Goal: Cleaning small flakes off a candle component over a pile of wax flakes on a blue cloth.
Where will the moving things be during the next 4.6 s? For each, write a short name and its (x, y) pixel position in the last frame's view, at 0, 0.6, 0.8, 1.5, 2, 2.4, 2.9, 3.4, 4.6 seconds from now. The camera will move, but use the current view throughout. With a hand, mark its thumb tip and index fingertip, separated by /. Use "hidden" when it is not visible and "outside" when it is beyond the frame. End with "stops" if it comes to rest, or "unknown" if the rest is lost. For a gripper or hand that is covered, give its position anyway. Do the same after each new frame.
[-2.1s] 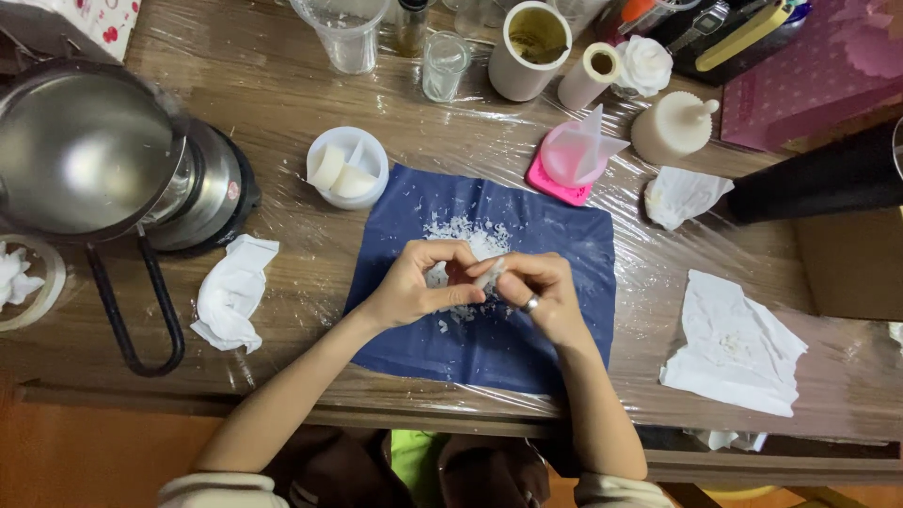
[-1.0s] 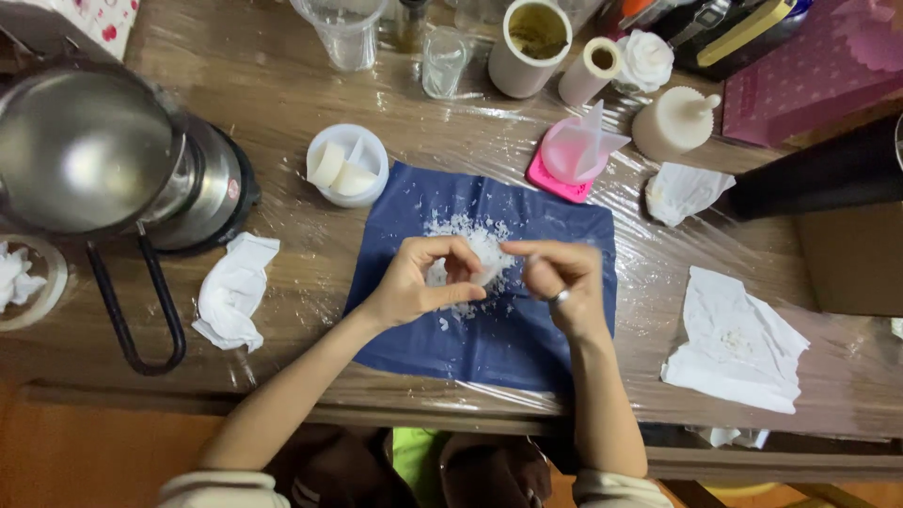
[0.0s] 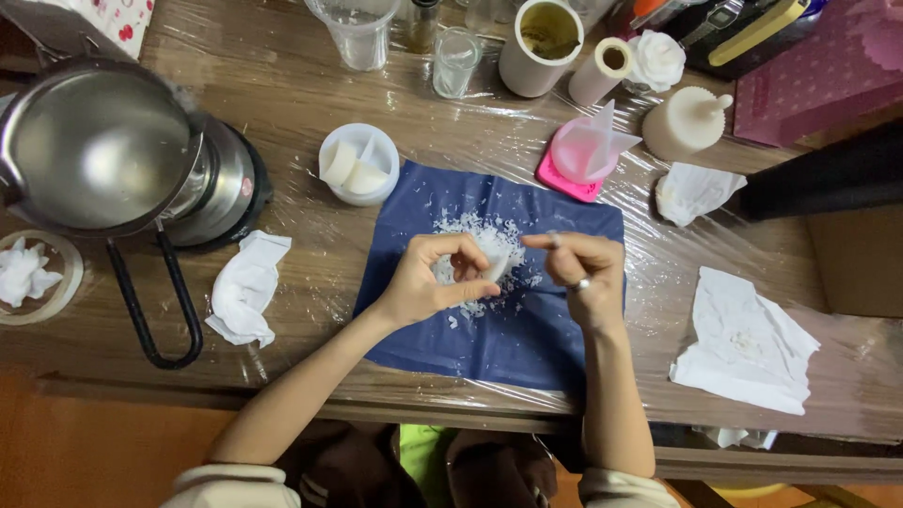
left hand: (499, 289)/(487, 273) (486, 251)/(486, 251) (485, 252)/(489, 254) (471, 249)/(481, 250) (474, 256)/(484, 255) stops
right hand: (551, 250)/(530, 244) (494, 267)/(481, 245) (504, 258)/(489, 246) (478, 267)/(470, 240) (530, 243)/(511, 233) (477, 265)/(466, 243) (511, 256)/(498, 232) (491, 267)/(479, 249) (490, 266)/(484, 260)

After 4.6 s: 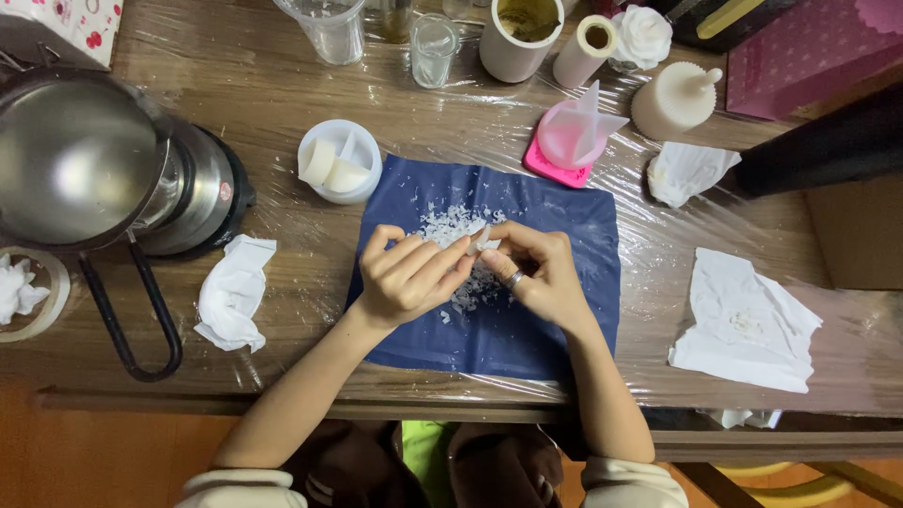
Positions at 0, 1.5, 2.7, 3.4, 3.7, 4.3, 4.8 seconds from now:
left hand: (460, 244)/(472, 238) (470, 259)/(470, 248) (476, 265)/(474, 257) (470, 257)/(476, 255) (479, 270)/(475, 272) (478, 267)/(477, 260) (480, 277)/(474, 268)
right hand: (480, 252)/(474, 247) (483, 269)/(469, 236) (484, 276)/(472, 252) (486, 266)/(471, 236) (485, 268)/(473, 261) (480, 275)/(464, 238) (485, 257)/(475, 258)

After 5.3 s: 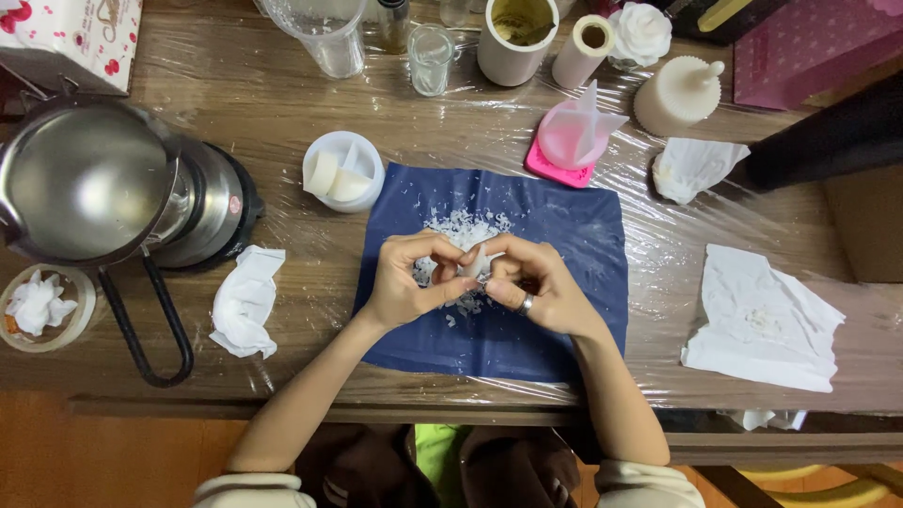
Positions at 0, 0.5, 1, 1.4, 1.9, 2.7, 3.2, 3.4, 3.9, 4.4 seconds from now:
small translucent white candle component: (476, 264) (482, 266) (468, 255) (461, 245) (464, 235) (451, 227) (446, 218) (459, 232) (475, 236) (464, 234)
left hand: (477, 279)/(468, 269) (479, 287)/(471, 273) (463, 267)/(464, 256) (462, 254)/(457, 246) (462, 240)/(455, 239) (443, 232)/(448, 225) (436, 224)/(445, 216) (457, 237)/(450, 235) (465, 243)/(461, 238) (462, 239)/(460, 241)
right hand: (486, 286)/(476, 263) (492, 280)/(480, 272) (503, 246)/(500, 252) (494, 226)/(485, 252) (491, 247)/(484, 217) (499, 234)/(502, 203) (488, 241)/(489, 252) (487, 232)/(485, 243) (485, 238)/(504, 256) (494, 228)/(493, 208)

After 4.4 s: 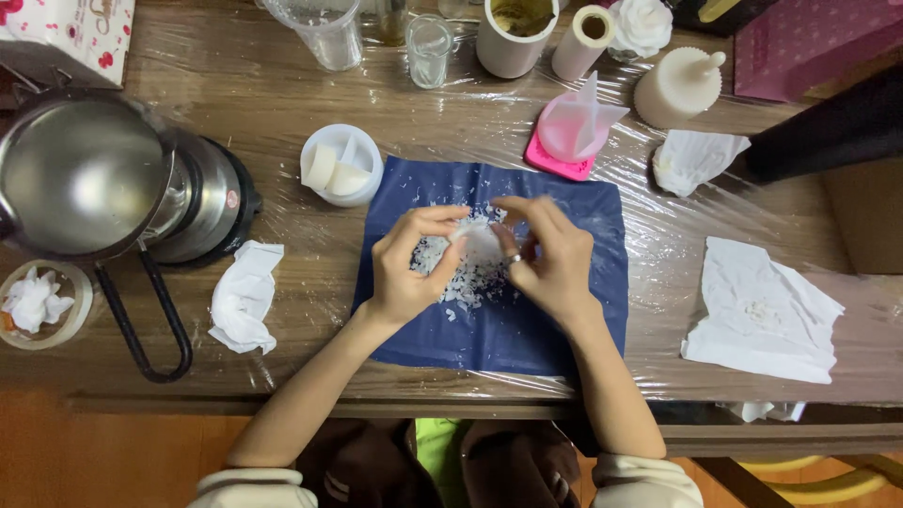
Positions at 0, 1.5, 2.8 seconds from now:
small translucent white candle component: (463, 230) (442, 237) (477, 230)
left hand: (461, 235)/(459, 237) (433, 219)/(453, 229) (466, 232)/(480, 227)
right hand: (493, 223)/(492, 203) (488, 245)/(489, 232) (512, 238)/(521, 254)

